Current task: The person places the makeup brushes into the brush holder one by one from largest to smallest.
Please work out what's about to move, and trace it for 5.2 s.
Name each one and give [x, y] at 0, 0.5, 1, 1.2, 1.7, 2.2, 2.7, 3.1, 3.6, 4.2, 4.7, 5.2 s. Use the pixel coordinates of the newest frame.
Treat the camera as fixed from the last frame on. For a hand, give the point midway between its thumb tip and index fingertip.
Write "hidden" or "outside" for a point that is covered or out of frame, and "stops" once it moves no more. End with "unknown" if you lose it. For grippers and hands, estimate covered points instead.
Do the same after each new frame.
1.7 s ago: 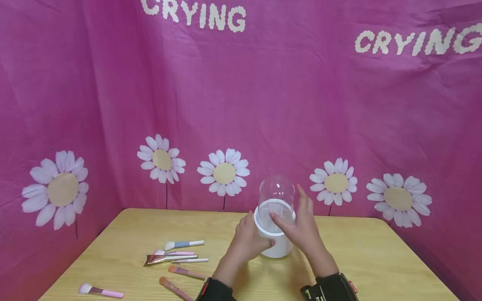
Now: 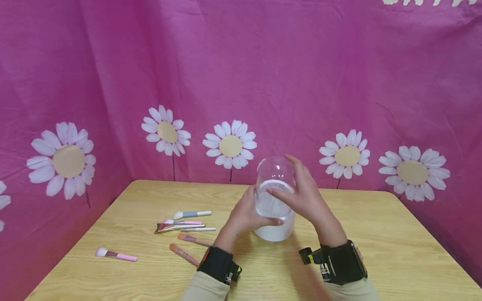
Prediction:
clear plastic dome lid: [276, 183] [284, 171] [300, 164] [306, 163] [318, 165] [327, 173] [327, 187] [326, 197] [325, 200] [322, 202] [322, 207] [322, 208]
right hand: [279, 172] [288, 163] [307, 157] [312, 156] [323, 156] [332, 160] [332, 170] [324, 178] [324, 183] [322, 183] [320, 188] [321, 190]

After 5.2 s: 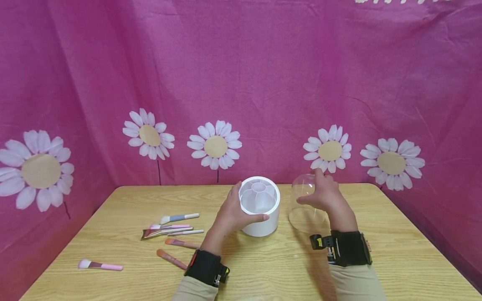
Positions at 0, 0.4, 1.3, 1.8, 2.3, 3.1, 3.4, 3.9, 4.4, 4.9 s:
gold makeup brush: [166, 232] [166, 232] [166, 232] [166, 232] [166, 232] [167, 231] [166, 234] [167, 232] [174, 214] [192, 185]
left hand: [256, 196] [256, 196] [256, 194] [244, 198] [195, 207] [170, 228] [171, 231] [170, 221] [175, 204] [195, 183]
right hand: [306, 186] [306, 186] [291, 176] [274, 182] [279, 182] [284, 182] [285, 182] [285, 182] [284, 184] [280, 183]

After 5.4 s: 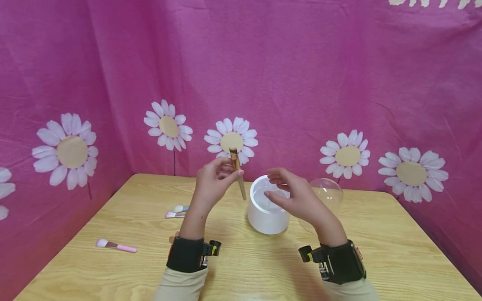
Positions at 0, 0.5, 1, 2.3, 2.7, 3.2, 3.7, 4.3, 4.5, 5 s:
gold makeup brush: [239, 173] [260, 179] [265, 179] [292, 170] [292, 170] [290, 169] [283, 171] [280, 175] [278, 177] [276, 180]
left hand: [243, 168] [263, 177] [268, 177] [261, 198] [259, 202] [266, 209] [262, 206] [264, 211] [265, 209] [265, 204]
right hand: [268, 183] [260, 188] [266, 183] [292, 162] [292, 163] [291, 161] [285, 164] [282, 169] [280, 172] [277, 176]

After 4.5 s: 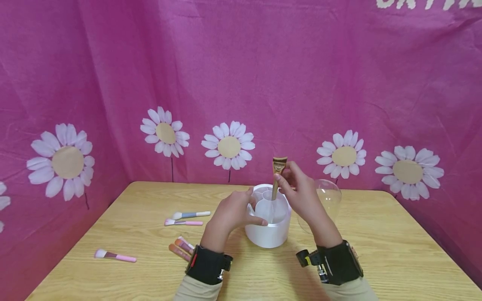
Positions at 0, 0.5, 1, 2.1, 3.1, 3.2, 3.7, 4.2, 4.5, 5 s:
white brush holder: [268, 217] [268, 216] [268, 216] [268, 215] [267, 215] [266, 214] [262, 210] stops
gold makeup brush: [276, 179] [274, 182] [274, 184] [270, 193] [268, 193] [266, 192] [261, 185] stops
left hand: [264, 212] [265, 207] [268, 207] [270, 201] [270, 199] [269, 199] [264, 196] [263, 195] [264, 195] [255, 192]
right hand: [278, 174] [275, 178] [275, 181] [274, 194] [276, 188] stops

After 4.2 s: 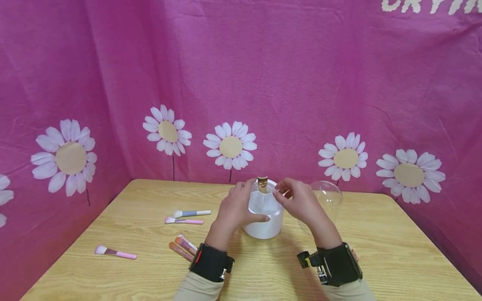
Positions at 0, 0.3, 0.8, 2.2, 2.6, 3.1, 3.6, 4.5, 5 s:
blue and white makeup brush: [192, 213] [192, 213] [192, 213] [189, 211] [193, 208] [199, 203] [195, 184] [208, 168] [222, 163]
left hand: [264, 195] [265, 195] [256, 192] [206, 219] [205, 224] [203, 212] [200, 192] [215, 176] [229, 173]

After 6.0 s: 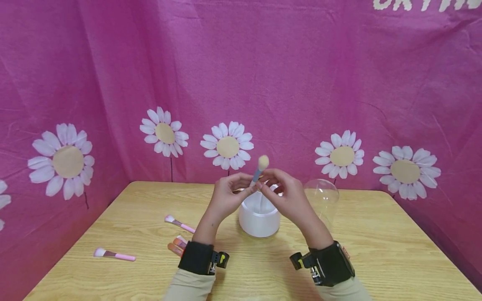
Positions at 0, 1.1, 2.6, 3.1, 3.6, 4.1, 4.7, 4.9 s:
blue and white makeup brush: [257, 176] [270, 174] [274, 175] [272, 178] [271, 176] [268, 180] [265, 205] [265, 205]
left hand: [259, 183] [257, 188] [249, 191] stops
right hand: [261, 179] [271, 176] [276, 179] [275, 181] [272, 180] [269, 184] stops

